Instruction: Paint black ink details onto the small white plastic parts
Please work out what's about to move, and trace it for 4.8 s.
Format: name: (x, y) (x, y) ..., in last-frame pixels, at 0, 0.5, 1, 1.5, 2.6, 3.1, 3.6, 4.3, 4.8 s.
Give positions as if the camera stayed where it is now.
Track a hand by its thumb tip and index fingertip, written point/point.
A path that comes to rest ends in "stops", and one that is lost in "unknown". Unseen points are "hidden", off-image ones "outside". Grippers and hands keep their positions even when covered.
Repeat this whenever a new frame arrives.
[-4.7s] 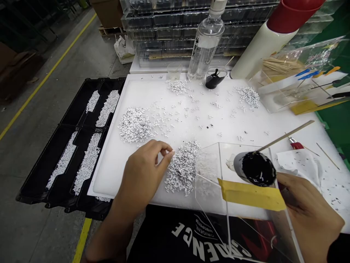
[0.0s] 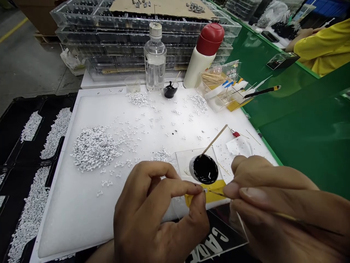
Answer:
thin wooden ink applicator: (276, 214) (271, 212) (272, 213) (271, 194) (250, 184) (251, 185) (268, 210) (268, 210) (257, 188)
right hand: (217, 203)/(218, 189) (221, 210)/(216, 191) (217, 210)/(214, 190) (214, 186)/(226, 178) (214, 174)/(219, 175) (217, 178)/(222, 177) (209, 205)/(207, 184) (218, 211)/(210, 187) (201, 216)/(217, 197)

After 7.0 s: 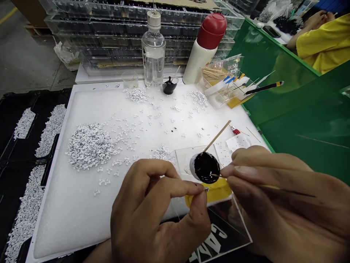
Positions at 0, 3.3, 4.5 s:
thin wooden ink applicator: (264, 186) (273, 148) (261, 147)
small white plastic part: (206, 190) (124, 144) hidden
left hand: (188, 184)/(195, 187) (118, 145)/(120, 147) (143, 161)/(144, 163)
right hand: (216, 180)/(227, 174) (258, 141)/(267, 147) (251, 143)/(256, 143)

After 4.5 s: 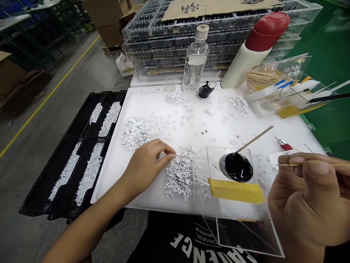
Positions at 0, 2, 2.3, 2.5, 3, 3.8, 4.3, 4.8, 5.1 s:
thin wooden ink applicator: (316, 165) hidden hidden (329, 201) (295, 182) (336, 228) (321, 220) (315, 216) (315, 218)
small white plastic part: (177, 155) (229, 192) (236, 189) (239, 190) stops
left hand: (173, 154)/(174, 156) (211, 181)/(219, 188) (221, 181)/(226, 186) (224, 184)/(228, 187) (224, 183)/(228, 186) (222, 182)/(228, 185) (220, 181)/(228, 184) (219, 178)/(226, 184) (218, 181)/(227, 186)

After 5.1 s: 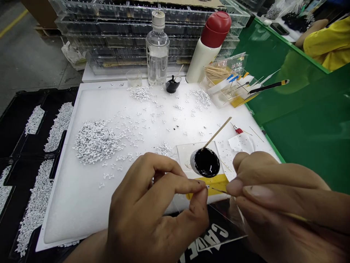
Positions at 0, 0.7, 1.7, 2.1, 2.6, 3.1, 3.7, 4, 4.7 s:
thin wooden ink applicator: (271, 207) (271, 209) (282, 192) (251, 175) (260, 178) (275, 212) (272, 211) (281, 218) (271, 213)

